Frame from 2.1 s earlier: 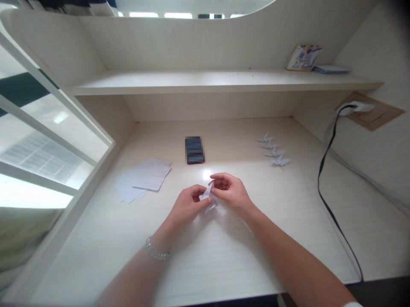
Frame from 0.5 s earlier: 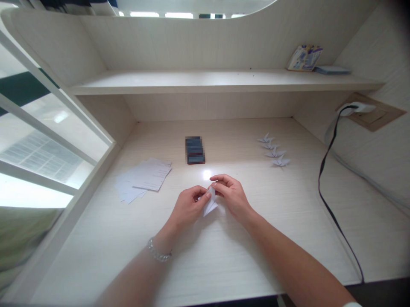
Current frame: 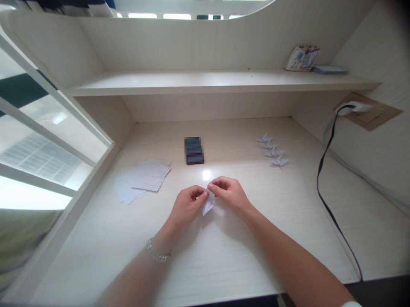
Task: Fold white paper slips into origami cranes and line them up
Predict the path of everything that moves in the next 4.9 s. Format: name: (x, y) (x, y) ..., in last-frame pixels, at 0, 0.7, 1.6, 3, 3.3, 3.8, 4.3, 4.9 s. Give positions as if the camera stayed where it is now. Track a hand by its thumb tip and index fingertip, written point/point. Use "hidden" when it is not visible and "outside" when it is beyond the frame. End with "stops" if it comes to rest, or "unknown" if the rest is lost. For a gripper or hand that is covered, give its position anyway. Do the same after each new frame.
partly folded white origami paper: (209, 200) (206, 195) (206, 188) (204, 192) (204, 187) stops
left hand: (209, 193)/(210, 196) (207, 189)/(210, 191) (211, 198)/(206, 182) (203, 190)/(199, 183) (207, 194)/(203, 186) (203, 190)/(199, 182) (201, 188)/(198, 180) (204, 187)/(202, 181)

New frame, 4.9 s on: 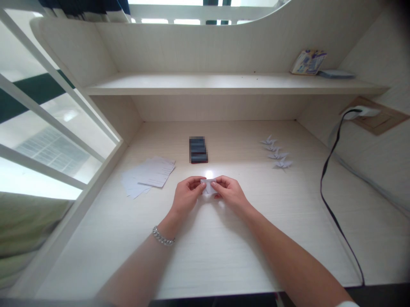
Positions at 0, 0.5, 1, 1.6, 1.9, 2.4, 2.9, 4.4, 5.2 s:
partly folded white origami paper: (209, 187) (208, 177) (209, 181) (207, 182) (207, 182) (207, 180) (207, 180) (207, 186) (208, 185)
left hand: (207, 185)/(206, 179) (207, 176)/(205, 173) (206, 178)/(205, 176) (206, 181)/(205, 178) (206, 181)/(206, 178) (206, 181)/(208, 175) (206, 183)/(205, 174) (210, 182)/(211, 179) (208, 189)/(211, 179)
right hand: (212, 184)/(211, 185) (209, 177)/(209, 178) (211, 181)/(207, 181) (211, 182)/(207, 182) (210, 181)/(207, 183) (212, 182)/(207, 181) (216, 178)/(212, 174) (213, 180)/(209, 184) (216, 184)/(209, 181)

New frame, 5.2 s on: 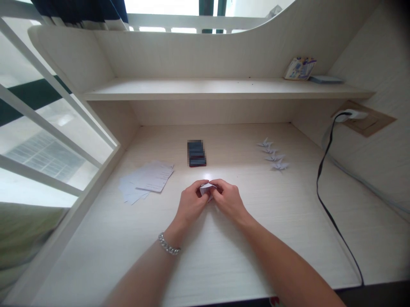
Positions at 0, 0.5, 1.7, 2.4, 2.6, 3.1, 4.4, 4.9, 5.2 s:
left hand: (207, 193)/(209, 182) (204, 191)/(210, 181) (207, 184)/(206, 182) (210, 184)/(210, 185) (211, 186)/(212, 186) (212, 190)/(213, 185) (214, 190)/(209, 179) (215, 191)/(210, 178) (216, 193)/(210, 178)

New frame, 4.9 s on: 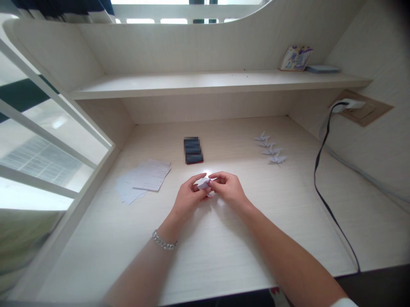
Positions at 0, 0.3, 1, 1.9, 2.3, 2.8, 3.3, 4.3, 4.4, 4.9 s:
partly folded white origami paper: (204, 184) (204, 184) (204, 186) (204, 189) (204, 188) (206, 192) (203, 187) stops
left hand: (212, 188)/(207, 175) (212, 190)/(207, 175) (213, 201)/(208, 177) (207, 186)/(208, 180) (207, 186)/(209, 187) (210, 193)/(209, 199) (205, 184)/(208, 181) (206, 191)/(205, 184) (206, 188)/(205, 183) (206, 184)/(204, 184)

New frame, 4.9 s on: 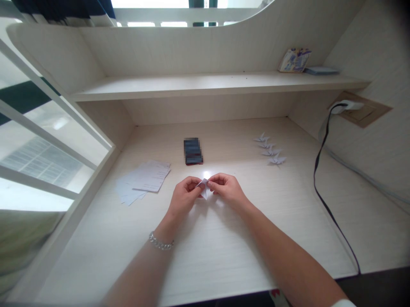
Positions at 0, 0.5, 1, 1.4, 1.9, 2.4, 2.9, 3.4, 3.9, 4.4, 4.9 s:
right hand: (209, 184)/(207, 183) (208, 183)/(206, 185) (209, 182)/(206, 183) (209, 181)/(205, 183) (208, 182)/(203, 185) (207, 182)/(203, 186) (207, 184)/(203, 186) (206, 185)/(204, 189) (203, 190)/(204, 197) (203, 190)/(204, 197) (205, 184)/(204, 187)

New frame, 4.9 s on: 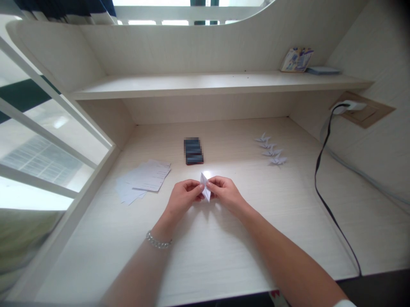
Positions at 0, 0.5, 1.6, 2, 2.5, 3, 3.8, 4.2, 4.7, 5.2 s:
partly folded white origami paper: (206, 187) (206, 189) (205, 195) (204, 198) (204, 198) (204, 196) (208, 185) stops
left hand: (205, 186)/(205, 189) (206, 188)/(204, 190) (202, 188)/(202, 191) (197, 184)/(197, 185) (201, 189)/(199, 190) (197, 181)/(197, 184) (204, 186)/(202, 184) (205, 186)/(200, 182) (206, 187)/(202, 181) (207, 189)/(203, 181)
right hand: (206, 184)/(204, 187) (206, 185)/(204, 188) (202, 191)/(204, 198) (202, 196)/(206, 203) (202, 193)/(203, 200) (202, 192)/(203, 199) (208, 180)/(206, 185) (206, 185)/(204, 184) (206, 184)/(205, 184) (209, 181)/(207, 182)

